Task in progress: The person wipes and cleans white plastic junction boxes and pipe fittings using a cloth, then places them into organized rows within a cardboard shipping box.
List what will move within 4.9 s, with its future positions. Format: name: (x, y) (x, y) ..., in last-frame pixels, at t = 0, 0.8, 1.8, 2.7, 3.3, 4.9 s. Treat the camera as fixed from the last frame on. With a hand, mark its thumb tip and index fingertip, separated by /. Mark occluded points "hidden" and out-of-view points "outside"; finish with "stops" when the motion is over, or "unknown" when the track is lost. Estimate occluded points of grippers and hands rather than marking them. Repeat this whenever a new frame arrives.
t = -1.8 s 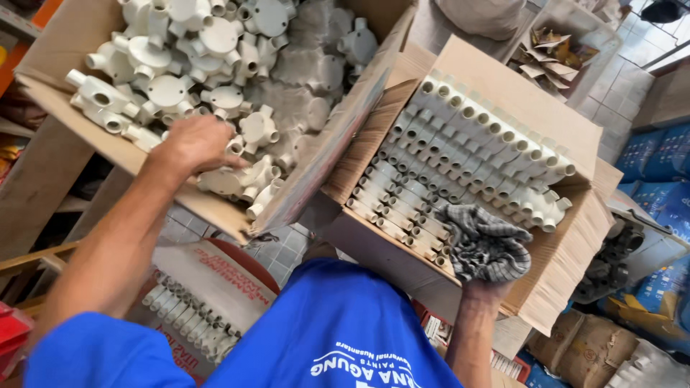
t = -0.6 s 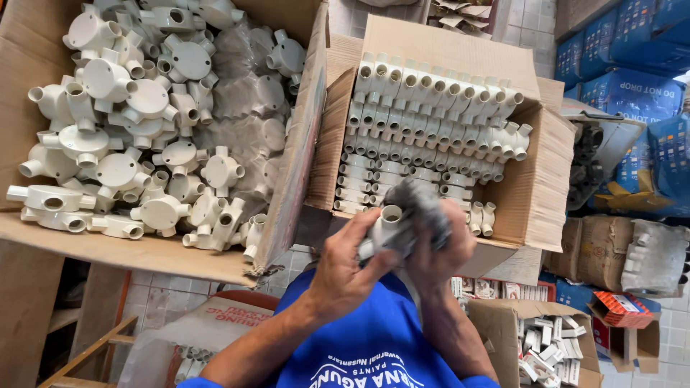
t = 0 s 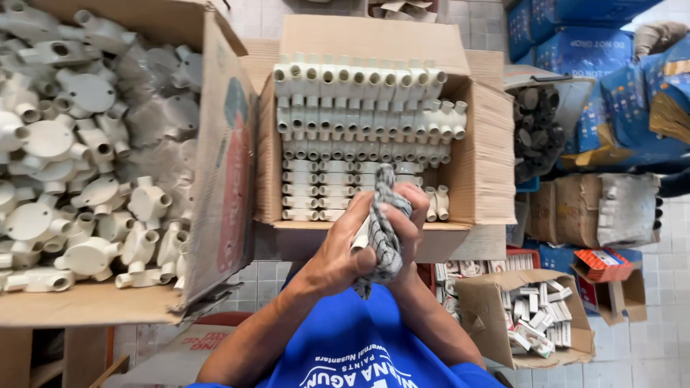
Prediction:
grey checkered cloth: (383, 232) (428, 223) (429, 214) (458, 121) (453, 126) (233, 260)
white plastic junction box: (364, 235) (396, 231) (381, 184) (460, 86) (449, 83) (449, 83)
white plastic junction box: (138, 246) (138, 246) (138, 246) (138, 246) (138, 246) (241, 249)
left hand: (377, 266)/(398, 196) (403, 193)/(415, 209) (350, 161)/(379, 171) (334, 165)/(348, 169) (237, 231)/(244, 224) (220, 290)/(227, 228)
right hand: (359, 256)/(390, 213) (451, 240)/(425, 223) (427, 210)/(427, 219) (457, 105)/(468, 94) (443, 108)/(460, 79) (231, 287)/(238, 215)

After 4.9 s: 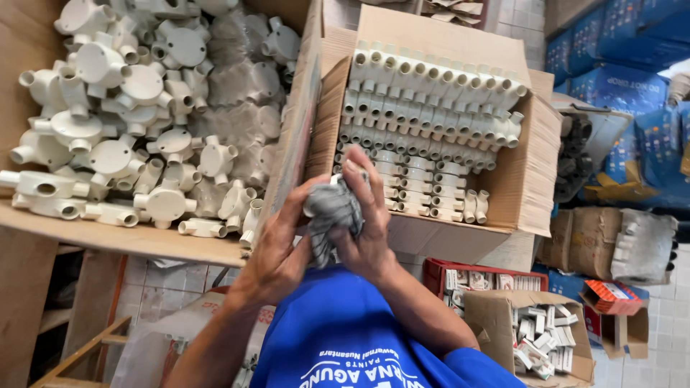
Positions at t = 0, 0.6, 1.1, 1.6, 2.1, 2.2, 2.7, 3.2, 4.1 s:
grey checkered cloth: (332, 216) (431, 206) (478, 193) (444, 201) (469, 201) (475, 193) (495, 186) (505, 200) (503, 195)
white plastic junction box: (327, 210) (408, 220) (430, 197) (436, 198) (476, 189) (467, 194) (465, 180) (500, 185) (476, 208)
left hand: (305, 245)/(326, 186) (400, 193)/(423, 191) (434, 237)/(441, 177) (438, 240)/(446, 171) (484, 194)/(464, 170) (479, 197)/(463, 172) (474, 218)/(466, 164) (488, 202)/(497, 177) (460, 190)/(466, 190)
right hand: (328, 239)/(341, 175) (435, 221)/(412, 195) (480, 197)/(465, 167) (440, 209)/(446, 189) (458, 198)/(468, 181) (467, 191)/(472, 178) (487, 204)/(496, 166) (499, 208)/(509, 169) (495, 197)/(491, 183)

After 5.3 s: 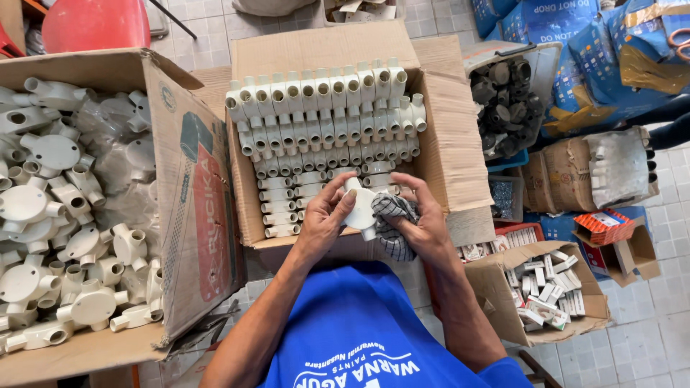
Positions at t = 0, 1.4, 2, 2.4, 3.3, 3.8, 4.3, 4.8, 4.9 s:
grey checkered cloth: (394, 222) (447, 142) (342, 233) (326, 251) (332, 244) (361, 245) (339, 273) (350, 258) (371, 252)
white plastic junction box: (360, 208) (413, 86) stops
white plastic junction box: (69, 197) (69, 197) (69, 197) (57, 204) (297, 241) (321, 233) (315, 234) (319, 219) (340, 217)
left hand: (355, 203)/(355, 180) (209, 270)/(208, 247) (105, 218)/(78, 226) (85, 214)/(60, 217) (294, 267)/(279, 248) (290, 248)/(285, 229) (341, 248)/(328, 212) (304, 218)/(318, 188) (321, 217)/(338, 192)
right hand: (383, 221)/(387, 188) (456, 113)/(449, 111) (335, 199)/(325, 197) (301, 215)/(299, 205) (327, 239)/(325, 218) (368, 222)/(346, 212) (345, 268)/(316, 224) (352, 247)/(343, 221) (375, 235)/(367, 214)

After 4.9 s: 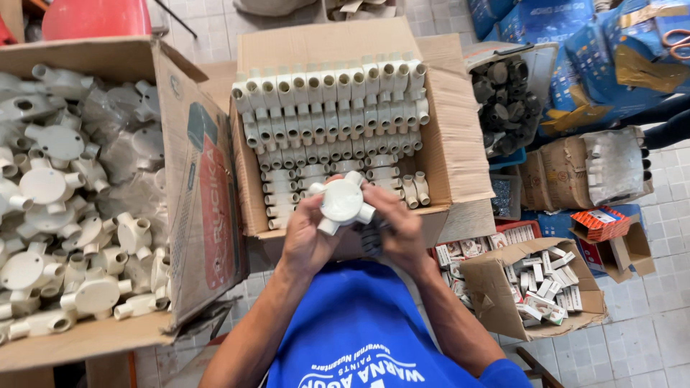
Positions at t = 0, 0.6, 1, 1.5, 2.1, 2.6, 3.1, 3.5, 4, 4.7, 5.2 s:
grey checkered cloth: (372, 235) (432, 211) (445, 197) (433, 93) (437, 90) (424, 93) (423, 92) (424, 87) (345, 206) (299, 278) (285, 272)
white plastic junction box: (342, 200) (392, 193) (413, 161) (430, 69) (424, 73) (420, 71) (418, 72) (419, 71) stops
white plastic junction box: (5, 196) (5, 196) (5, 196) (5, 196) (5, 196) (5, 196) (5, 196) (5, 196) (5, 196) (5, 196) outside
left hand: (322, 202)/(339, 178) (379, 193)/(381, 169) (394, 165)/(396, 152) (350, 191)/(348, 190) (342, 195)/(344, 194) (338, 198)/(344, 197) (323, 208)/(330, 207) (322, 213)/(328, 212) (328, 225)/(320, 204) (202, 277)/(210, 275) (85, 209)/(23, 176)
right hand: (376, 219)/(369, 197) (432, 195)/(436, 169) (428, 184)/(439, 166) (428, 92)/(434, 78) (420, 92)/(424, 61) (415, 95)/(421, 64) (413, 95)/(418, 66) (414, 98)/(418, 64) (357, 177)/(344, 172) (337, 257)/(314, 241) (321, 245)/(280, 239)

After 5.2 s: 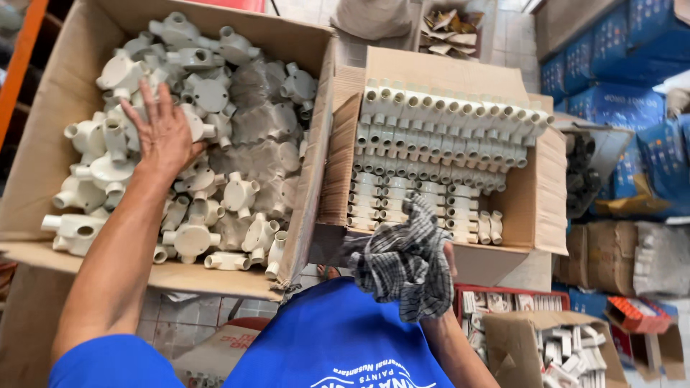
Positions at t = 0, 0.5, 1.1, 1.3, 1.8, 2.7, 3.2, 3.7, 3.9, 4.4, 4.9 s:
grey checkered cloth: (401, 262) (367, 213) (478, 212) (490, 225) (470, 223) (460, 265) (424, 238) (452, 230) (417, 230) (414, 235) (455, 231)
white plastic junction box: (142, 116) (342, 212) (444, 243) (446, 224) (452, 228) (391, 197) (393, 222) (423, 203) (381, 216) (373, 223) (370, 222)
left hand: (209, 155)/(176, 111) (347, 236)/(358, 224) (447, 250)/(450, 256) (434, 216)/(443, 210) (453, 210)/(465, 214) (385, 187)/(379, 190) (377, 203)/(387, 211) (341, 208)/(348, 211) (348, 211)/(349, 212) (369, 227)/(364, 226) (360, 232)/(358, 218)
right hand: (448, 246)/(401, 231) (360, 249)/(368, 230) (491, 239)/(474, 219) (477, 229)/(488, 208) (496, 232)/(464, 232) (464, 248)/(440, 241) (410, 229)/(415, 210) (437, 221)/(439, 205) (396, 230)/(392, 217) (390, 232)/(384, 217) (442, 215)/(439, 204)

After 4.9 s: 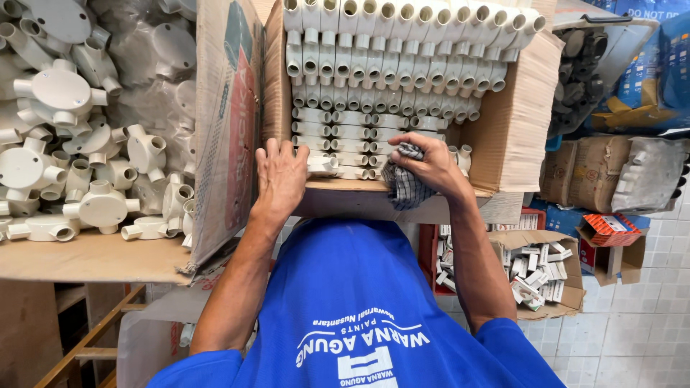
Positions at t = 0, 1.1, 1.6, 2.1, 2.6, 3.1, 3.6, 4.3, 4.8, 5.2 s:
grey checkered cloth: (405, 179) (374, 190) (385, 190) (371, 179) (379, 193) (386, 191) (382, 192) (384, 190) (401, 186) (406, 182)
white plastic junction box: (320, 165) (329, 175) (332, 172) (337, 130) (328, 165) (336, 170) (333, 173) (336, 170) (339, 166) (336, 164)
left hand: (306, 178)/(302, 163) (315, 178)/(316, 181) (321, 184)/(317, 171) (334, 156)/(328, 156) (309, 169)/(314, 157) (326, 182)/(324, 174) (325, 178)/(330, 174) (324, 178)/(328, 176) (330, 180)/(331, 167) (334, 182)/(333, 160)
right hand: (390, 160)/(388, 146) (351, 185)/(348, 179) (353, 182)/(349, 172) (345, 148)/(349, 136) (338, 180)/(339, 169) (347, 167)/(341, 157) (346, 184)/(346, 179) (347, 184)/(351, 179) (379, 164)/(372, 158) (399, 157)/(393, 146)

